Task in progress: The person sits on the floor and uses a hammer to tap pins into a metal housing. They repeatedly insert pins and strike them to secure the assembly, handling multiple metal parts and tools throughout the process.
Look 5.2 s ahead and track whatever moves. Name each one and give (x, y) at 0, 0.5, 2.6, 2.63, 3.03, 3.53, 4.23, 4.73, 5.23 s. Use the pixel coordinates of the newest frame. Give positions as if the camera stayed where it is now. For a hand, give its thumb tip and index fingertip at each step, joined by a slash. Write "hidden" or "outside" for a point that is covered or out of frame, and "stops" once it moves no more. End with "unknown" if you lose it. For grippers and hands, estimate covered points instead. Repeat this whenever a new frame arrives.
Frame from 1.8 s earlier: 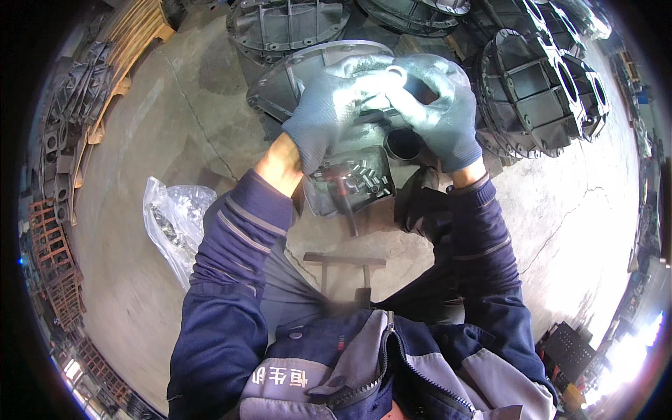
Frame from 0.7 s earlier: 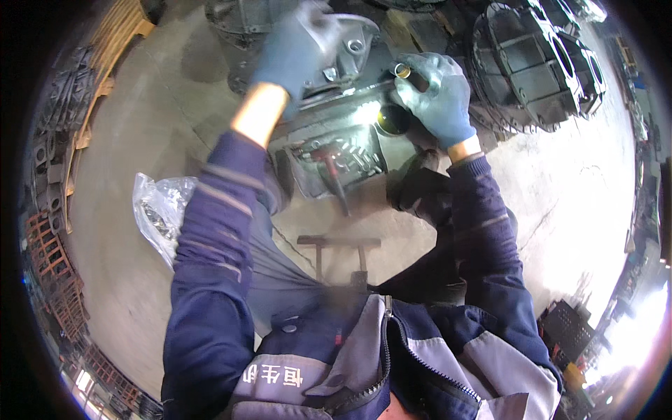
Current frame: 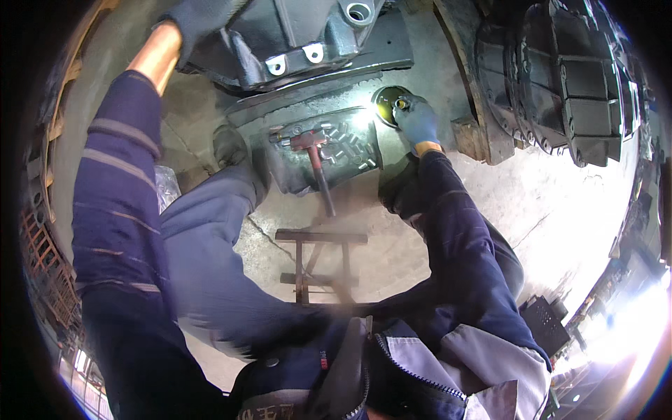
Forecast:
brass-lined metal bushing: (401, 104) (393, 106) (374, 7) (374, 7) (367, 7) (366, 7) (360, 11) stops
red-headed hammer: (316, 165) (316, 165) (316, 165) (316, 165) (316, 165) (316, 165) (316, 165) (314, 163) (356, 145)
right hand: (396, 108)/(402, 100) (385, 107)/(395, 103) (376, 18)/(386, 6) (376, 18)/(386, 6) (367, 17)/(375, 3) (368, 21)/(371, 4) (381, 92)/(397, 76) (310, 190)/(313, 189) (356, 179)/(353, 182)

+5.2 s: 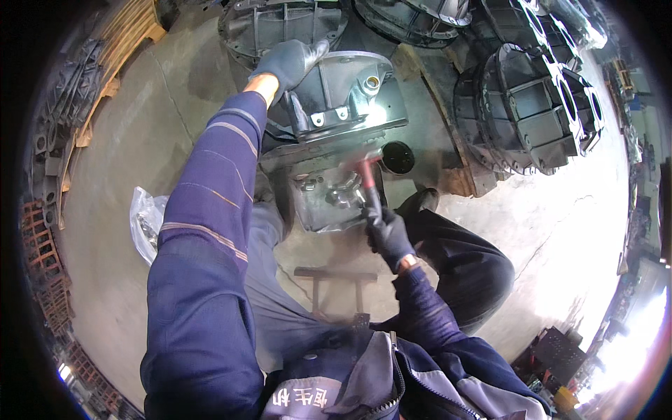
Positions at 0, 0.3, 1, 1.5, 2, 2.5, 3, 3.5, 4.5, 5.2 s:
red-headed hammer: (369, 184) (435, 88) (411, 95) (340, 207) (327, 221) (327, 221) (327, 221) (327, 221) (327, 221) (333, 210)
steel driver pin: hidden hidden hidden hidden hidden hidden hidden (360, 189) (376, 84) (376, 84)
right hand: (369, 209)/(367, 215) (427, 152)/(434, 141) (417, 138)/(431, 135) (342, 230)/(342, 236) (346, 208)/(350, 208) (346, 207)/(347, 194) (342, 216)/(346, 212) (351, 194)/(355, 189) (375, 114)/(401, 101) (328, 221)/(332, 229)

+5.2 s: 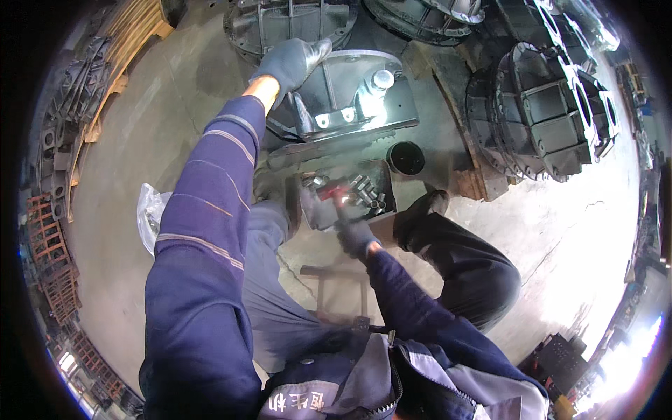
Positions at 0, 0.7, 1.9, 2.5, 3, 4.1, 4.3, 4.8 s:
red-headed hammer: (340, 210) (426, 85) (506, 24) (569, 2) (535, 4) (522, 10) (595, 88) hidden
right hand: (335, 221)/(338, 229) (440, 133)/(452, 131) (499, 89)/(504, 91) (535, 68)/(532, 66) (523, 74)/(530, 75) (516, 75)/(521, 68) (484, 102)/(486, 101) (520, 70)/(521, 73)

